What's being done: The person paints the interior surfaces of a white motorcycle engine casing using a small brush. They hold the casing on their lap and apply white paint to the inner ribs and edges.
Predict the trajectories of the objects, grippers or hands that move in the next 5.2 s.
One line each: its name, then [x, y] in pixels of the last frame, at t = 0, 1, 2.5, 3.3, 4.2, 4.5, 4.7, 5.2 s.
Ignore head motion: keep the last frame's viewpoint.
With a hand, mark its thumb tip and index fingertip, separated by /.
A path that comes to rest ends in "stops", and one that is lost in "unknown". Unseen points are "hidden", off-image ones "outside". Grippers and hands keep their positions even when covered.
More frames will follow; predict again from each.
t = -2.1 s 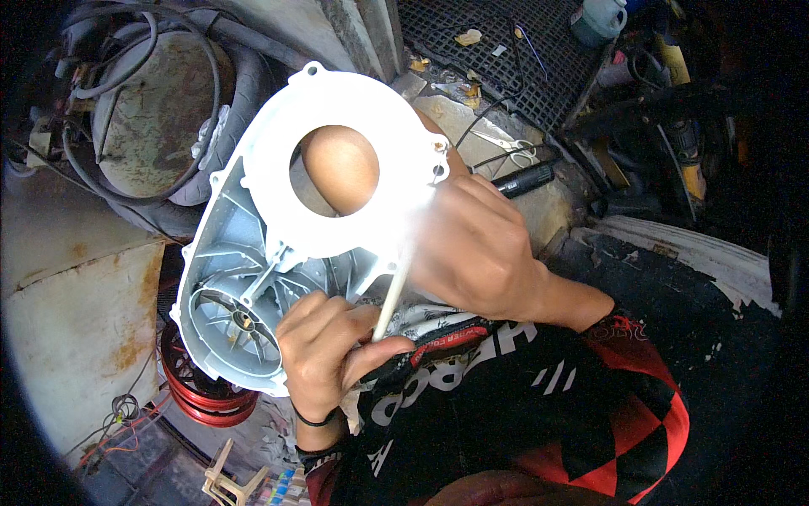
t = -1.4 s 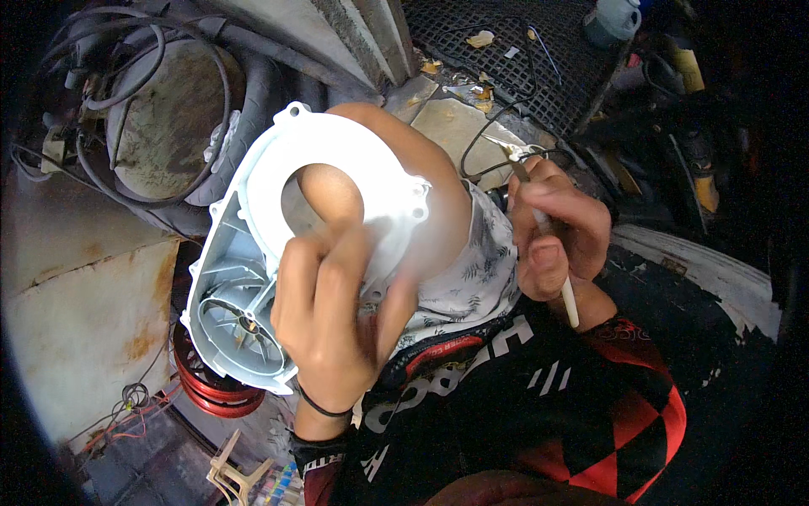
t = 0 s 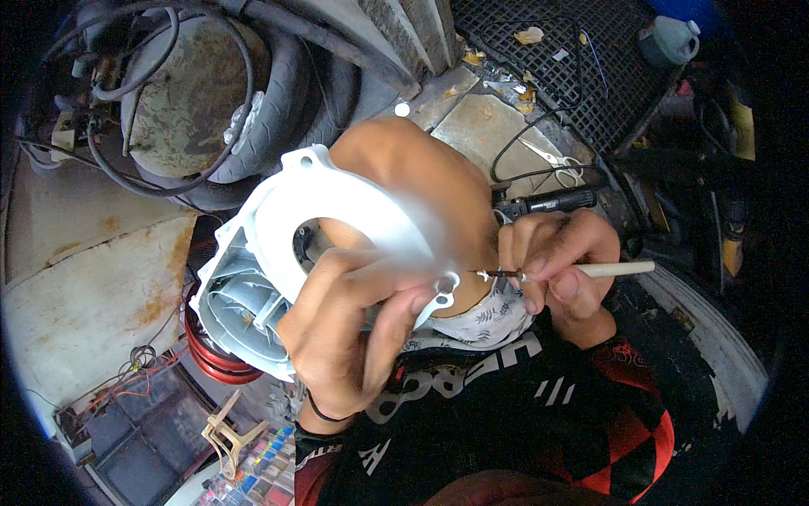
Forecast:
white motorcycle engine casing: [303, 263] [314, 281] [316, 262] [316, 266] [329, 261] [334, 258] [340, 254] [339, 252]
thin white-handled craft knife: [569, 271] [667, 274] [558, 299] [551, 301] [578, 266] [561, 244] [545, 236] [549, 266]
left hand: [422, 291]/[408, 274] [495, 273]/[514, 274] [379, 357]/[375, 350] [404, 371]/[384, 351] [406, 380]/[397, 357] [408, 373]/[406, 356] [412, 375]/[408, 358] [419, 376]/[412, 358]
right hand: [563, 285]/[534, 270] [666, 295]/[649, 266] [534, 327]/[531, 286] [517, 332]/[513, 288] [524, 305]/[523, 272] [522, 291]/[512, 261] [506, 286]/[500, 253] [517, 314]/[513, 281]

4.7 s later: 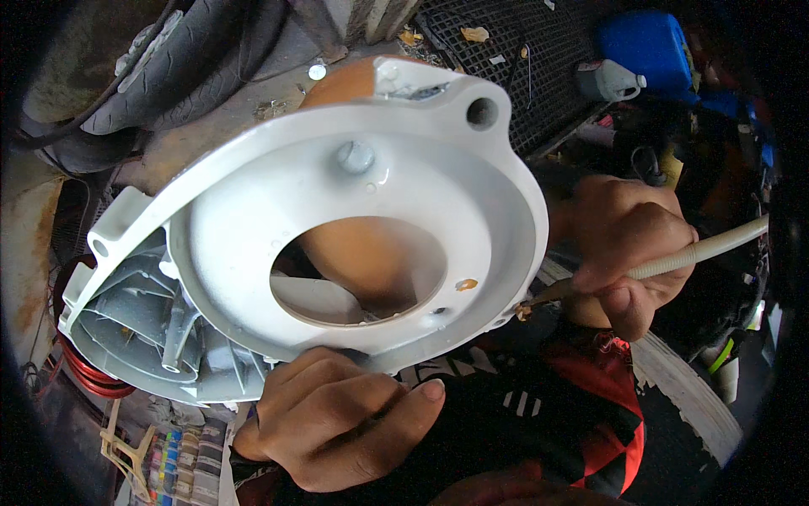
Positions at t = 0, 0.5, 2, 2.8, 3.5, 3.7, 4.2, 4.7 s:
white motorcycle engine casing: [288, 253] [289, 249] [271, 262] [271, 263] [262, 263] [250, 275] [260, 274] [256, 282]
thin white-handled craft knife: [645, 269] [673, 300] [627, 260] [631, 272] [641, 270] [648, 273] [645, 266] [633, 261]
left hand: [418, 407]/[435, 395] [430, 408]/[444, 395] [408, 404]/[423, 391] [405, 399]/[420, 390] [425, 378]/[441, 359] [452, 345]/[477, 311] [455, 335]/[475, 328] [454, 331]/[462, 321]
right hand: [591, 309]/[581, 275] [632, 337]/[620, 307] [590, 297]/[560, 273] [581, 314]/[563, 281] [599, 311]/[568, 277] [600, 316]/[570, 278] [619, 292]/[586, 266] [619, 290]/[587, 257]

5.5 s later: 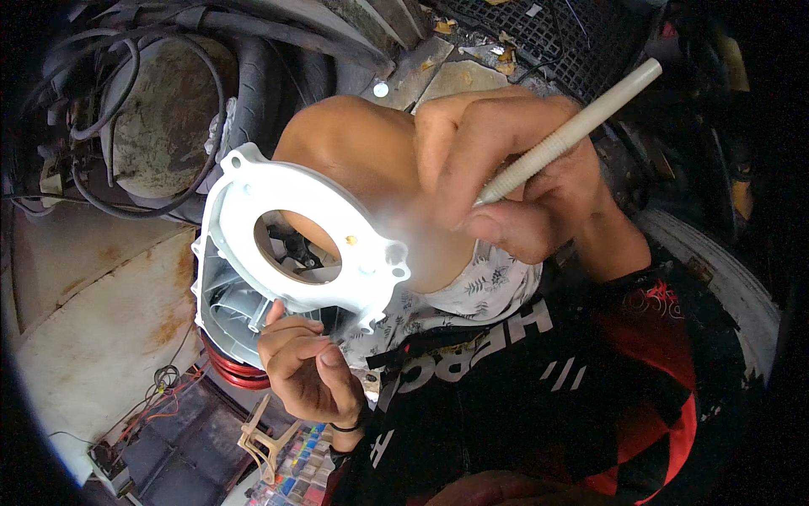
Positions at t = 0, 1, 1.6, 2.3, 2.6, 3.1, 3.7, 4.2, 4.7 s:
white motorcycle engine casing: [276, 263] [278, 269] [295, 264] [291, 283] [290, 282] [290, 280] [290, 278] [294, 274] [298, 270]
thin white-handled craft knife: [537, 158] [540, 203] [514, 233] [543, 249] [521, 257] [511, 259] [521, 247] [512, 279] [502, 285]
left hand: [328, 342]/[319, 338] [323, 344]/[316, 337] [419, 347]/[404, 345] [407, 370]/[380, 359] [404, 368]/[375, 355] [403, 367]/[377, 356] [400, 361]/[377, 353] [401, 353]/[382, 352] [400, 344]/[387, 345]
right hand: [456, 241]/[450, 223] [461, 229]/[435, 227] [504, 253]/[482, 219] [521, 252]/[521, 202] [509, 252]/[494, 215] [503, 252]/[489, 229] [502, 248]/[501, 201] [485, 256]/[494, 228] [474, 253]/[487, 240]

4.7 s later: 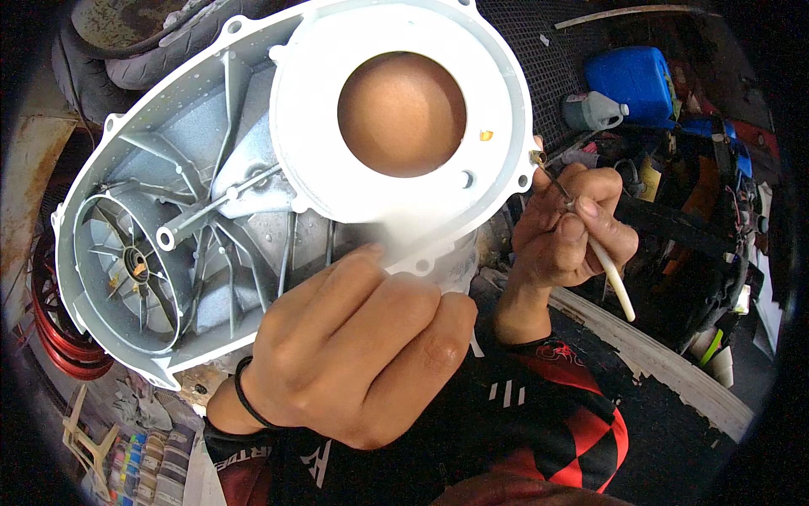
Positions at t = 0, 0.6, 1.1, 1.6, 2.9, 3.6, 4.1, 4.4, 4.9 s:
white motorcycle engine casing: [296, 183] [292, 185] [294, 182] [292, 182] [306, 171] [299, 173] [307, 160] [342, 152] [378, 153]
thin white-handled craft knife: [590, 237] [580, 250] [579, 251] [595, 235] [597, 186] [596, 224] [594, 222] [596, 222] [604, 228]
left hand: [433, 313]/[445, 305] [436, 311]/[441, 302] [433, 311]/[443, 306] [431, 322]/[432, 305] [440, 320]/[437, 304] [424, 313]/[429, 296] [464, 221]/[482, 187] [487, 185]/[501, 173] [486, 184]/[503, 168]
right hand: [564, 214]/[589, 202] [557, 230]/[581, 217] [552, 232]/[578, 221] [585, 235]/[593, 208] [598, 184]/[579, 171] [569, 222]/[574, 192] [583, 228]/[587, 199] [585, 230]/[590, 201] [594, 239]/[601, 205]

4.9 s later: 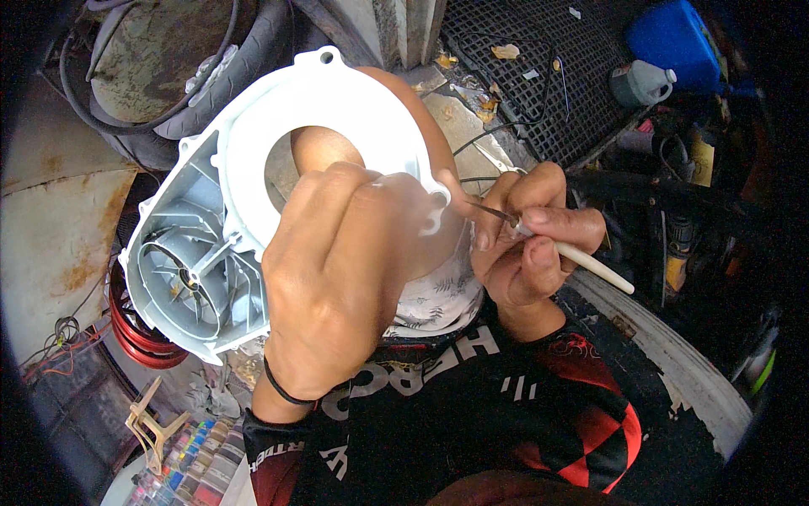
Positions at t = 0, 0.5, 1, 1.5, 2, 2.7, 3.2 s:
white motorcycle engine casing: [268, 213] [258, 215] [259, 212] [274, 215] [274, 217] [274, 217] [206, 251]
thin white-handled craft knife: [552, 244] [536, 284] [512, 300] [497, 297] [476, 301] [477, 298] [598, 256]
left hand: [401, 209]/[395, 195] [392, 218]/[381, 206] [391, 292]/[387, 275] [404, 351]/[418, 326] [401, 352]/[410, 327] [402, 345]/[411, 321] [324, 346]/[323, 326]
right hand: [542, 257]/[542, 215] [495, 267]/[517, 251] [465, 257]/[482, 266] [460, 255]/[470, 260] [451, 279]/[466, 261] [453, 264]/[459, 272] [586, 202]/[590, 167]

